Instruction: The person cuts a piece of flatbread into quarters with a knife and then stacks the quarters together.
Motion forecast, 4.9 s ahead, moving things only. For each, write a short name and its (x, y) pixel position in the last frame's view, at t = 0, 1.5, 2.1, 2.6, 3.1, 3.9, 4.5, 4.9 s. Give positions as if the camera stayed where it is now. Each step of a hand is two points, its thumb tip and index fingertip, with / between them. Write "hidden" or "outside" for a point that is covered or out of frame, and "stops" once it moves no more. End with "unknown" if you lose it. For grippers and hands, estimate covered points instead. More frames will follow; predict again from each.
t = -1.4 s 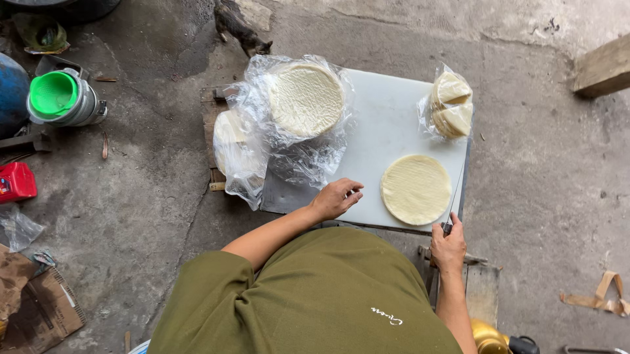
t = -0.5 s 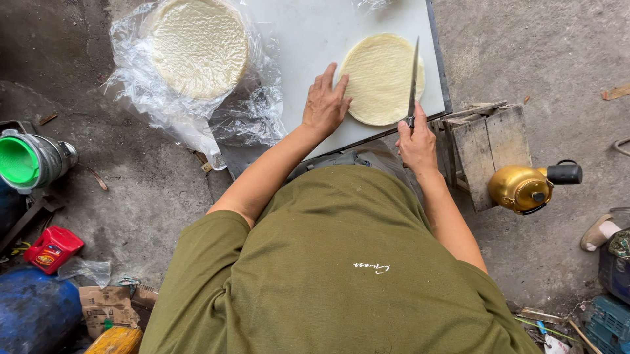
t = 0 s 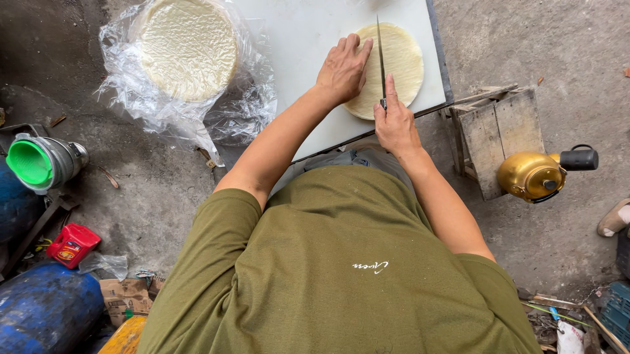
knife with dark blade and wooden handle: (382, 71) (415, 66) (387, 48) (388, 36) (385, 38) (396, 93) (386, 80) (348, 66)
pale layered flatbread: (384, 71) (378, 77) (362, 85) (360, 88) (358, 86) (353, 74) stops
left hand: (358, 71)/(368, 38) (345, 73)/(332, 52) (332, 91)/(312, 81) (327, 93)/(317, 85) (327, 91)/(320, 85) (339, 36)/(344, 27) (323, 38)/(318, 26) (326, 50)/(329, 32)
right hand: (376, 105)/(392, 70) (408, 102)/(422, 80) (400, 79)/(412, 63) (389, 79)/(402, 68) (385, 78)/(403, 66) (377, 119)/(384, 117) (381, 119)/(394, 103) (355, 104)/(358, 78)

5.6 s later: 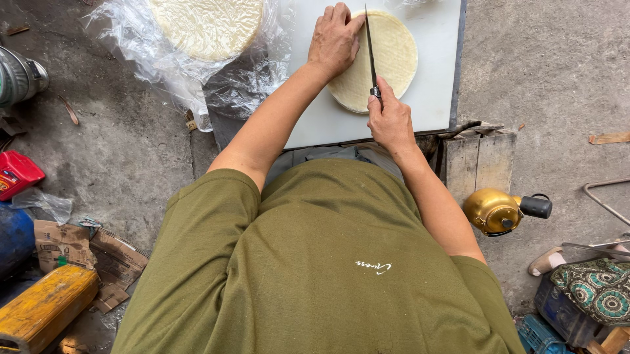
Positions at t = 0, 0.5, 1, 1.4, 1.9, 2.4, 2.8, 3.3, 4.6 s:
knife with dark blade and wooden handle: (372, 61) (371, 59) (371, 80) (370, 72) (366, 75) (365, 77) (363, 77) (364, 84) (368, 98)
left hand: (354, 38)/(363, 17) (355, 41)/(366, 14) (361, 67)/(371, 30) (357, 71)/(376, 33) (352, 73)/(375, 33) (344, 76)/(374, 37) (340, 77)/(372, 35) (352, 74)/(377, 36) (348, 88)/(376, 35)
right hand: (372, 97)/(378, 78) (371, 92)/(379, 73) (367, 97)/(376, 79) (364, 96)/(375, 94) (360, 98)/(371, 97) (359, 100)/(371, 99) (359, 102)/(370, 101) (362, 99)/(369, 99) (365, 130)/(376, 132)

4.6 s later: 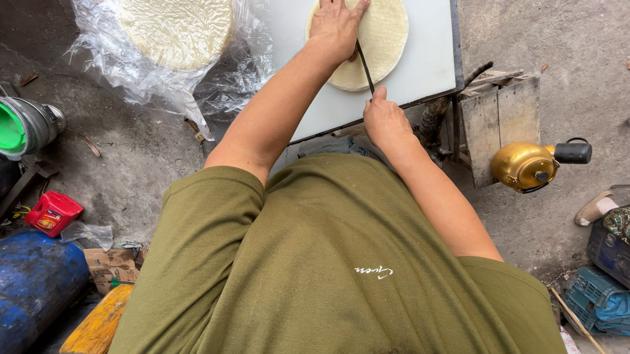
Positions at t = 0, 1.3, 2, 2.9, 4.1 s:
knife with dark blade and wooden handle: (365, 67) (370, 84) (377, 105) (383, 42) (336, 49)
pale layered flatbread: (362, 39) (362, 39) (362, 39) (359, 37) (261, 49)
left hand: (345, 61)/outside (344, 61)/outside (346, 62)/outside (329, 25)/(303, 12) (258, 43)/(251, 22)
right hand: (367, 102)/(380, 103) (374, 125)/(387, 126) (382, 145)/(396, 146) (389, 96)/(389, 62) (362, 96)/(353, 68)

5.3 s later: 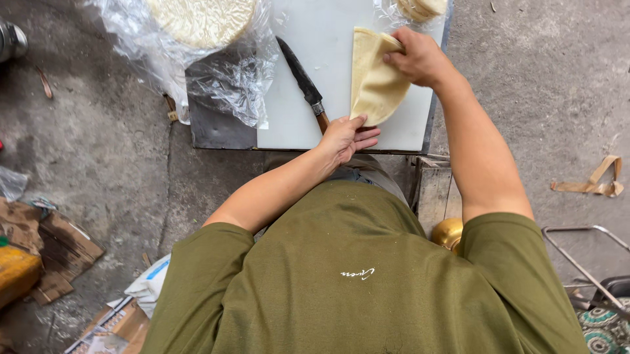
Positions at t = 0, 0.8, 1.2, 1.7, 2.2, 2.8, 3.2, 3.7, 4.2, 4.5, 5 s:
knife with dark blade and wooden handle: (306, 87) (306, 87) (306, 87) (306, 87) (306, 87) (306, 87) (306, 87) (306, 87) (306, 87) (306, 87) (345, 88)
pale layered flatbread: (377, 77) (371, 71) (377, 64) (379, 67) (380, 71) (380, 77) (391, 87) (382, 91) (396, 80) stops
left hand: (364, 114)/(371, 117) (372, 118)/(376, 137) (362, 59)/(345, 44) (369, 100)/(353, 79) (367, 101)/(354, 83) (373, 98)/(353, 64) (367, 102)/(363, 94) (352, 75)/(340, 65) (376, 107)/(378, 72) (377, 104)/(370, 64) (324, 99)/(317, 78)
right hand: (386, 56)/(393, 44) (369, 41)/(380, 20) (394, 65)/(406, 47) (378, 48)/(393, 30) (374, 52)/(388, 36) (386, 64)/(391, 45) (416, 70)/(416, 56) (411, 83)/(418, 88) (381, 102)/(397, 73) (382, 109)/(408, 83) (368, 127)/(366, 104)

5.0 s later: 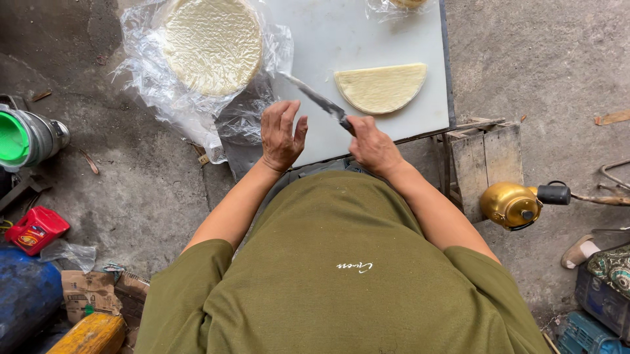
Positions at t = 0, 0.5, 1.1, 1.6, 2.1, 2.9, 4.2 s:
knife with dark blade and wooden handle: (327, 105) (399, 113) (397, 111) (397, 106) (396, 107) (396, 105) (393, 109)
left hand: (308, 117)/(298, 99) (377, 110)/(375, 88) (377, 116)/(374, 90) (376, 113)/(376, 84) (362, 92)/(360, 78) (381, 108)/(379, 98) (374, 113)/(370, 84)
right hand: (357, 139)/(352, 117) (409, 150)/(411, 128) (406, 147)/(406, 124) (405, 145)/(406, 121) (406, 144)/(405, 121) (405, 142)/(404, 120) (402, 146)/(401, 120)

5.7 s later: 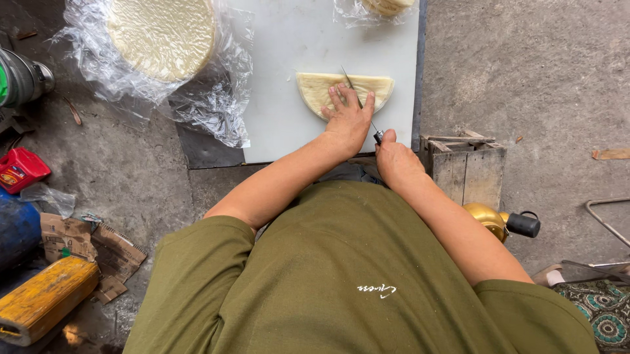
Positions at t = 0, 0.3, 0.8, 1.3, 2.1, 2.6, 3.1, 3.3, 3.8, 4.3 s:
knife with dark blade and wooden handle: (370, 118) (369, 120) (369, 121) (366, 122) (375, 133) (367, 121) (359, 104) (356, 102) (377, 129) (433, 174)
left hand: (353, 132)/(369, 93) (354, 131)/(368, 94) (355, 130)/(370, 94) (349, 127)/(365, 91) (349, 124)/(364, 87) (348, 125)/(366, 88) (350, 123)/(364, 87) stops
right hand: (377, 147)/(391, 145) (376, 147)/(390, 145) (376, 146)/(391, 142) (372, 148)/(388, 146) (387, 169)/(404, 167) (373, 149)/(388, 148) (368, 136)/(384, 134) (366, 132)/(380, 131) (390, 161)/(404, 158) (433, 197)/(452, 199)

